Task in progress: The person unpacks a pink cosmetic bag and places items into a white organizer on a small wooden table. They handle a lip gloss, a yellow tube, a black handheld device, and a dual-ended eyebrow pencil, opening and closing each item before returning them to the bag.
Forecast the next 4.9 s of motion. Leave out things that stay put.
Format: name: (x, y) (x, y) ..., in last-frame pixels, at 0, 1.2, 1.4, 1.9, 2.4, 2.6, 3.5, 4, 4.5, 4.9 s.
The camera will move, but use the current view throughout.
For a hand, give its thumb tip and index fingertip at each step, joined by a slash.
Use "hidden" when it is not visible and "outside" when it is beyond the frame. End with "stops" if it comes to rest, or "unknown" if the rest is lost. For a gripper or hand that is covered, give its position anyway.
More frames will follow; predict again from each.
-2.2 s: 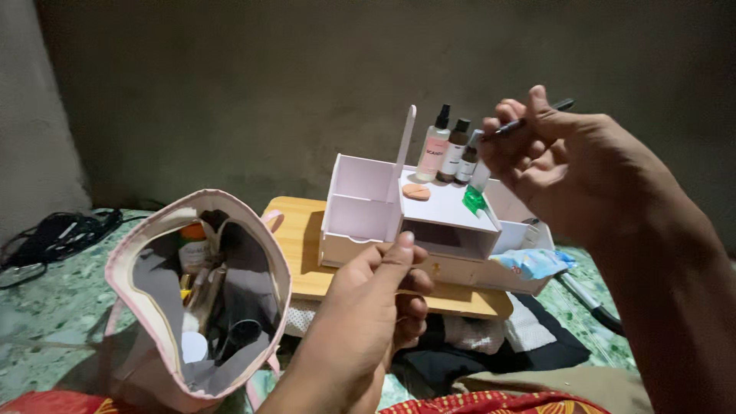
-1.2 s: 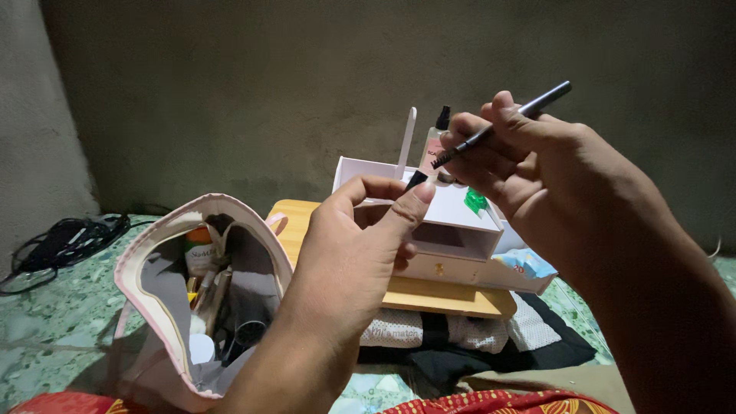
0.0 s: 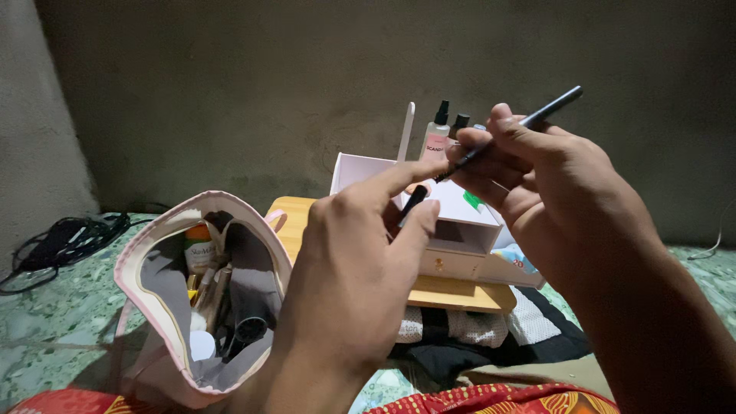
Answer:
black and silver dual-ended eyebrow pencil: (506, 135) (447, 232) (472, 230) (448, 246) (462, 233) (512, 198) (475, 218) (474, 228) (466, 223) (468, 227)
black spoolie brush cap: (414, 201) hidden hidden hidden hidden (404, 187) (395, 230) (406, 249) (397, 249) (399, 250)
black pencil tip cap: (562, 101) (554, 234) (575, 248) (544, 255) (551, 252) (603, 222) (566, 205) (554, 203) (539, 194) (543, 203)
left hand: (435, 203)/(437, 165) (387, 178)/(386, 193) (388, 179)/(385, 195) (388, 179)/(384, 195) (397, 180)/(393, 191) (414, 193)/(397, 189) (423, 238)/(413, 217) (429, 254)/(416, 242) (418, 255)/(404, 244) (421, 254)/(406, 243)
right hand: (505, 111)/(482, 133) (474, 205)/(446, 220) (484, 213)/(459, 221) (470, 223)/(460, 239) (478, 216)/(465, 236) (487, 210)/(475, 211) (483, 198)/(468, 229) (485, 207)/(464, 229) (499, 208)/(483, 214) (509, 196)/(487, 229)

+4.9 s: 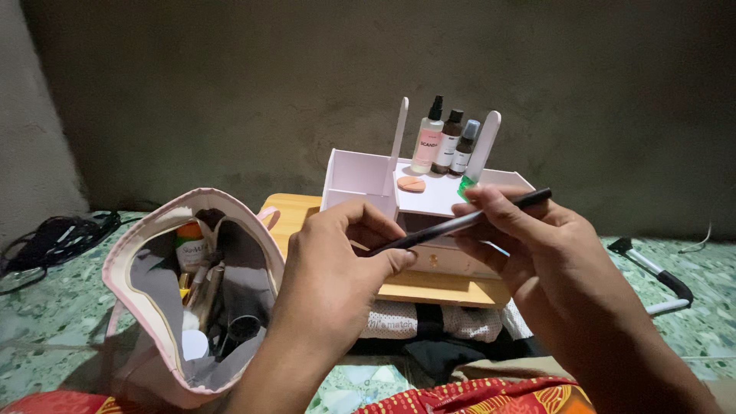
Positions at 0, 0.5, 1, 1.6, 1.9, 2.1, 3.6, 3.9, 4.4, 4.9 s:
black and silver dual-ended eyebrow pencil: (458, 223) (444, 232) (439, 233) (444, 233) (444, 226) (448, 227) (461, 236) (461, 237) (450, 243) (451, 251)
black spoolie brush cap: (389, 247) (373, 253) (365, 253) (377, 256) (383, 254) (386, 254) (399, 267) (403, 269) (388, 266) (389, 269)
black pencil tip cap: (532, 198) hidden hidden hidden (509, 196) (517, 197) (530, 202) (525, 202) (515, 217) hidden
left hand: (412, 251)/(396, 240) (396, 256)/(382, 240) (392, 257)/(379, 241) (397, 262)/(386, 250) (403, 262)/(388, 248) (408, 263)/(396, 250) (422, 274)/(409, 265) (427, 273)/(413, 266) (422, 268)/(409, 268) (414, 276)/(399, 260)
right hand: (499, 192)/(478, 225) (499, 191)/(481, 203) (491, 198)/(479, 223) (515, 205)/(494, 234) (494, 208)/(480, 208) (495, 200)/(488, 217) (474, 214)/(453, 227) (484, 208)/(464, 242) (460, 213)/(459, 260) (505, 202)/(474, 248)

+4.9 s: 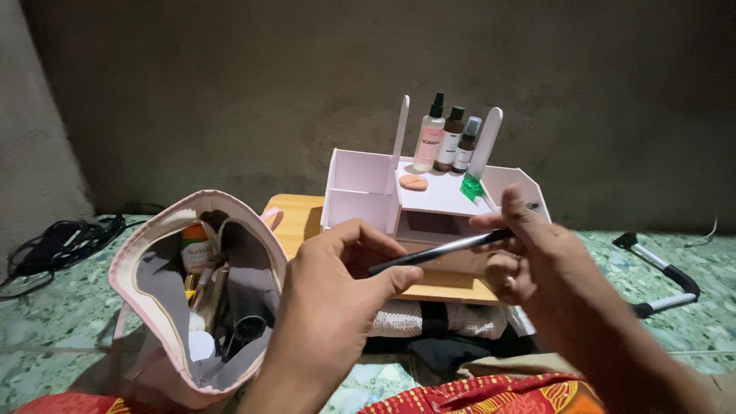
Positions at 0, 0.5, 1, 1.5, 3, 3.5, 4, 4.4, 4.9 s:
black and silver dual-ended eyebrow pencil: (451, 246) (452, 271) (413, 285) (406, 289) (470, 308) (419, 315) (411, 296) (425, 290) (416, 283)
black spoolie brush cap: (389, 266) (371, 270) (354, 274) (343, 274) hidden hidden (397, 393) (464, 367) hidden
black pencil tip cap: hidden hidden hidden hidden (478, 303) (487, 279) (496, 256) hidden hidden
left hand: (414, 271)/(399, 256) (397, 242)/(396, 235) (332, 123)/(392, 175) (335, 206)/(373, 243) (464, 318)/(460, 335) (408, 313)/(424, 356) (412, 250)/(458, 272) (396, 246)/(410, 242) (381, 227)/(393, 237)
right hand: (504, 196)/(474, 244) (480, 260)/(478, 290) (443, 275)/(449, 307) (449, 257)/(451, 309) (473, 256)/(481, 299) (603, 172)/(609, 218) (520, 223)/(493, 264) (452, 295)/(431, 294) (422, 305)/(420, 308)

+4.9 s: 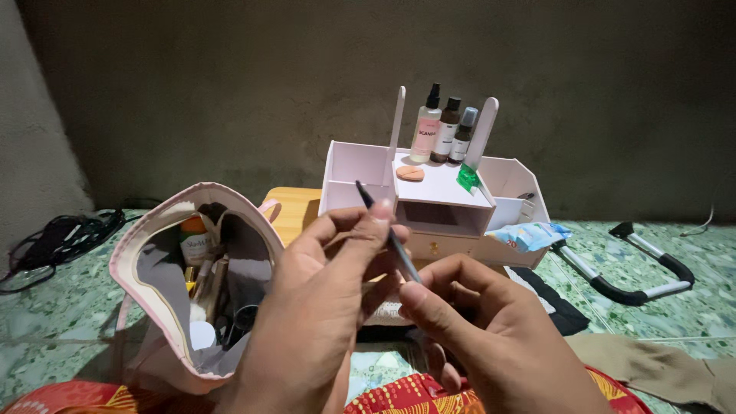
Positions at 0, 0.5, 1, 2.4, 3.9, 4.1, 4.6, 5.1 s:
black and silver dual-ended eyebrow pencil: (409, 271) (398, 271) (394, 281) (404, 286) (411, 288) (407, 289) (398, 291) (442, 260)
left hand: (373, 216)/(387, 226) (356, 217)/(386, 232) (351, 224)/(381, 237) (376, 237)/(408, 250) (389, 233)/(408, 252) (384, 236)/(392, 254) (363, 234)/(381, 249) (376, 231)/(388, 245)
right hand: (416, 293)/(414, 297) (424, 283)/(403, 313) (422, 277)/(405, 302) (426, 279)/(393, 342) (434, 285)/(406, 334) (415, 290)/(409, 334) (420, 299)/(407, 339) (508, 245)/(466, 267)

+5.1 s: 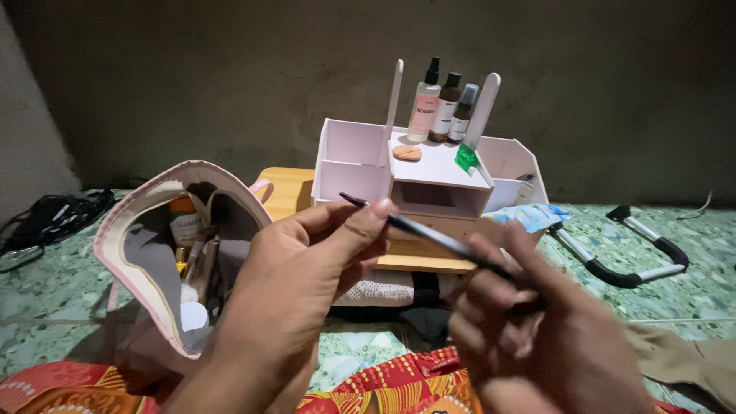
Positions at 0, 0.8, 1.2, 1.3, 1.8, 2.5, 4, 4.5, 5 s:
black and silver dual-ended eyebrow pencil: (443, 240) (563, 256) (514, 275) (519, 267) (519, 279) (516, 286) (510, 305) (520, 294) (520, 298)
left hand: (374, 209)/(387, 225) (394, 214)/(400, 237) (393, 222)/(396, 245) (396, 223)/(398, 243) (387, 231)/(392, 252) (384, 235)/(390, 256) (380, 242)/(386, 261) (387, 248)/(391, 260) (386, 238)/(392, 260)
right hand: (513, 226)/(468, 248) (483, 207)/(471, 240) (432, 232)/(431, 263) (438, 227)/(438, 264) (423, 238)/(429, 258) (408, 250)/(420, 260) (401, 263)/(416, 266) (419, 249)/(429, 259) (412, 260)/(423, 266)

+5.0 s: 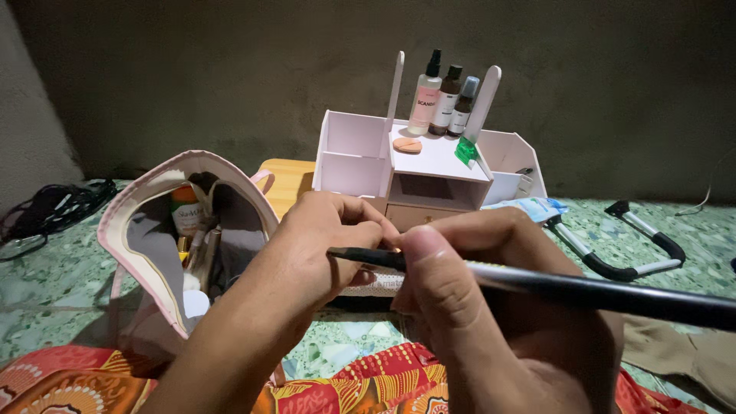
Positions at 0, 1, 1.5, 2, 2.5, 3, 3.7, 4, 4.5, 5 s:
black and silver dual-ended eyebrow pencil: (523, 282) (524, 283) (518, 290) (514, 296) (521, 287) (556, 266) (387, 252) (367, 254) (394, 257) (402, 261)
black spoolie brush cap: hidden hidden hidden hidden hidden hidden (429, 335) (355, 366) (411, 370) hidden
left hand: (388, 225)/(394, 248) (398, 226)/(400, 250) (399, 232)/(401, 253) (397, 237)/(398, 256) (389, 244)/(400, 256) (401, 215)/(436, 262) (367, 170)/(392, 207) (390, 166)/(407, 224) (398, 173)/(411, 221) (399, 180)/(427, 224)
right hand: (416, 244)/(426, 250) (423, 243)/(429, 252) (413, 246)/(423, 251) (405, 252)/(414, 256) (413, 243)/(416, 252) (481, 224)/(480, 231) (431, 305)/(438, 313) (484, 266)/(455, 303) (387, 272)/(394, 304) (421, 275)/(394, 310)

